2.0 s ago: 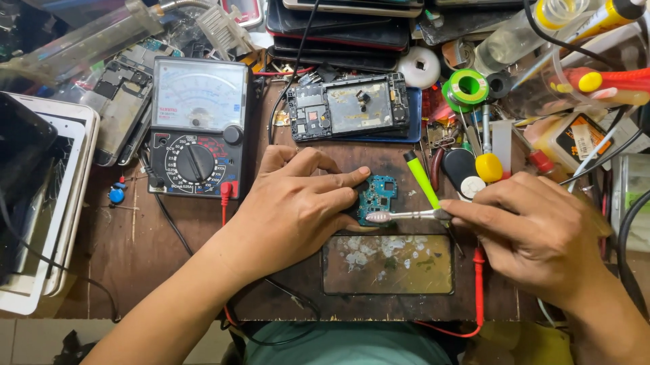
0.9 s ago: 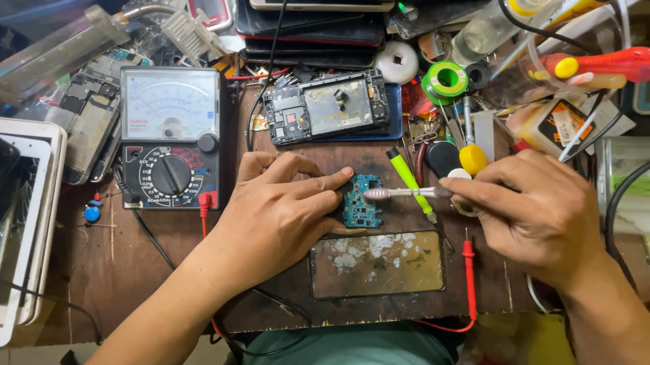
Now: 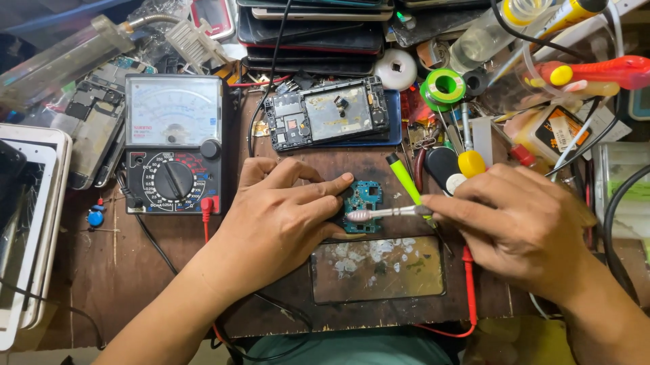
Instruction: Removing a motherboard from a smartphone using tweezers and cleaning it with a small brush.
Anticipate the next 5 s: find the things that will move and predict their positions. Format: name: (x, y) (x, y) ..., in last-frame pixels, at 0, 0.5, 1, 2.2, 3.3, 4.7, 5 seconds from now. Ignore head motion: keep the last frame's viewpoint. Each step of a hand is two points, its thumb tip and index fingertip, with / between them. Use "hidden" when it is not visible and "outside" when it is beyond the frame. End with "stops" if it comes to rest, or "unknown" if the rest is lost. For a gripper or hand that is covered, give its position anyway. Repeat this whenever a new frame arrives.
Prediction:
white and pink toothbrush: (396, 212) (397, 204) (398, 209) (409, 192) (409, 212) (394, 216) (397, 216)
right hand: (453, 208)/(427, 195) (463, 196)/(429, 189) (457, 203)/(430, 194) (463, 185)/(443, 185) (472, 209)/(442, 198) (450, 210)/(425, 203) (451, 206)/(426, 201)

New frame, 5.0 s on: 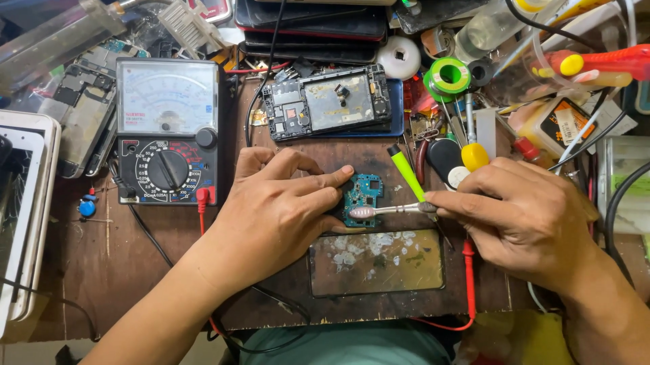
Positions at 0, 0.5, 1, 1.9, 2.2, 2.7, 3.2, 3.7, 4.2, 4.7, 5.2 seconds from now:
white and pink toothbrush: (398, 209) (402, 200) (412, 185) (407, 214) (401, 212) (396, 209) (403, 186) (408, 188) (402, 212) (403, 212) (414, 192)
right hand: (454, 199)/(428, 194) (467, 196)/(436, 187) (471, 177)/(448, 177) (469, 208)/(440, 199) (459, 201)/(434, 195) (454, 203)/(428, 194) (455, 184)/(436, 177) (475, 176)/(442, 175) (460, 206)/(435, 195) (463, 206)/(437, 196) (471, 189)/(448, 182)

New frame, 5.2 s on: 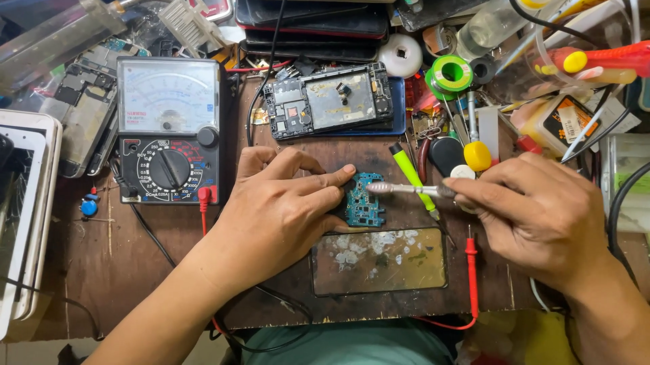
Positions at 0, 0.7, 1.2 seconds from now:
white and pink toothbrush: (415, 190) (403, 201) (397, 214)
right hand: (473, 186)/(449, 180) (459, 191)/(436, 188) (445, 208)/(426, 199)

